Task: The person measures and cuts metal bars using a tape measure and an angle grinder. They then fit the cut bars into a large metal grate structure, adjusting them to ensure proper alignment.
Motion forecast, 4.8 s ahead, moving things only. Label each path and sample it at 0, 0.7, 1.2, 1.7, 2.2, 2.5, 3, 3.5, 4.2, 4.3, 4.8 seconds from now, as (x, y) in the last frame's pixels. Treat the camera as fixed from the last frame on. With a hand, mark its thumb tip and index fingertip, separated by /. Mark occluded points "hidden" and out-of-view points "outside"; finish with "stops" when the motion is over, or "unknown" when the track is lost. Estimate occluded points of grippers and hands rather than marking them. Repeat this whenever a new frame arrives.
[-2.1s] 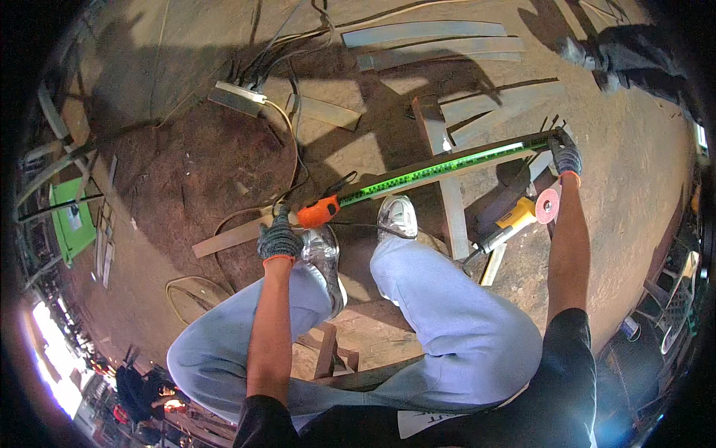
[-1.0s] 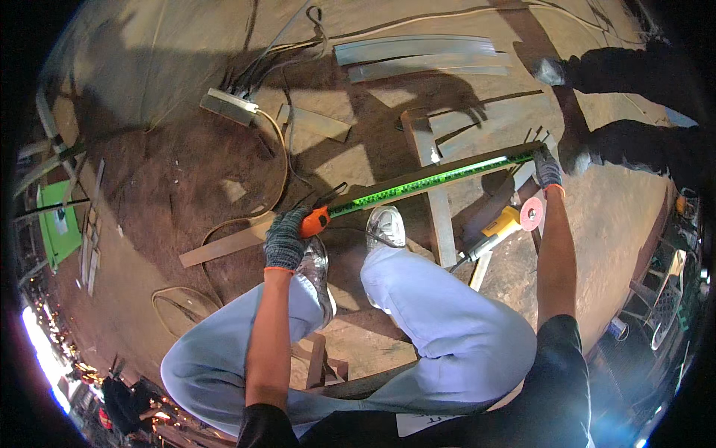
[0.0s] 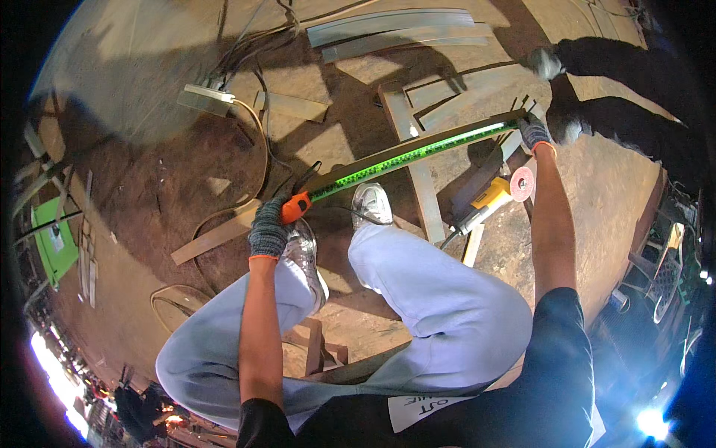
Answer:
orange tape measure with green blade: (295, 207) (299, 205) (293, 205) (285, 204) (295, 209) (295, 209) (295, 209) (295, 209) (298, 204) (297, 206) (280, 213)
yellow angle grinder with pink disc: (491, 198) (491, 198) (491, 198) (491, 198) (491, 198) (491, 198) (496, 199) (501, 219) (490, 224) stops
left hand: (290, 221)/(287, 199) (289, 218)/(287, 197) (289, 219)/(283, 196) (278, 216)/(266, 191) (229, 281)/(219, 249) (211, 325)/(197, 299) (257, 293)/(252, 273) (289, 282)/(284, 261) (297, 218)/(289, 207) (305, 212)/(297, 200) (341, 186)/(332, 171)
right hand: (517, 115)/(523, 112) (519, 116)/(524, 112) (517, 114)/(529, 110) (466, 262)/(461, 267) (472, 250)/(474, 254) (464, 249)/(463, 250) (479, 195)/(486, 200) (484, 220)/(495, 227) (503, 173)/(506, 172) (507, 172)/(510, 170) (399, 145)/(395, 136)

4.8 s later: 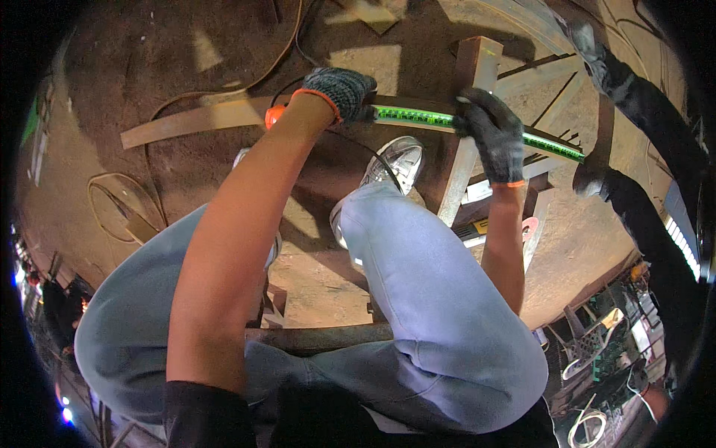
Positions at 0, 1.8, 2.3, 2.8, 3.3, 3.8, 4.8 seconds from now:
orange tape measure with green blade: (275, 116) (391, 116) (392, 112) (392, 111) (391, 111) (305, 121) (271, 119)
left hand: (369, 115)/(363, 93) (370, 119)/(364, 101) (372, 115)/(366, 94) (373, 114)/(376, 91) (369, 106)/(372, 85) (380, 86)/(381, 76) (359, 113)/(357, 88)
right hand: (471, 109)/(469, 96) (391, 100)/(387, 87) (393, 92)/(388, 89) (394, 88)/(396, 79) (398, 94)/(394, 84) (397, 76)/(398, 61) (396, 94)/(397, 80)

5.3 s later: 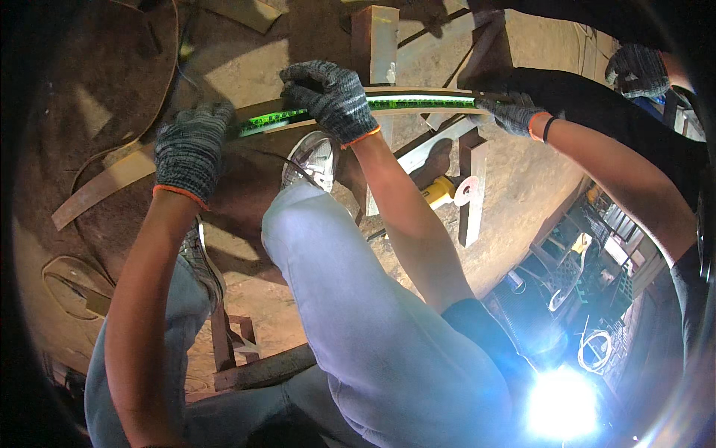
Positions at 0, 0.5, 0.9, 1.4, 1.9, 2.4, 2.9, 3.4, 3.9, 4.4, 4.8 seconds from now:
orange tape measure with green blade: (248, 127) (246, 120) (169, 151) (242, 124) (243, 121) (164, 153) (178, 151) stops
left hand: (217, 133)/(224, 111) (213, 129)/(227, 112) (227, 126)/(230, 113) (213, 129)/(217, 120) (218, 130)/(225, 113) (246, 120)/(239, 104) (248, 118)/(239, 110) (252, 111)/(251, 101) (254, 115)/(246, 104) (256, 117)/(247, 103) (259, 113)/(246, 97)
right hand: (288, 92)/(287, 78) (310, 81)/(311, 66) (307, 85)/(307, 71) (305, 86)/(307, 71) (304, 85)/(304, 71) (301, 89)/(300, 71) (304, 86)/(305, 71) (291, 98)/(284, 82) (284, 99)/(279, 82) (280, 98)/(276, 82) (278, 95)/(274, 80)

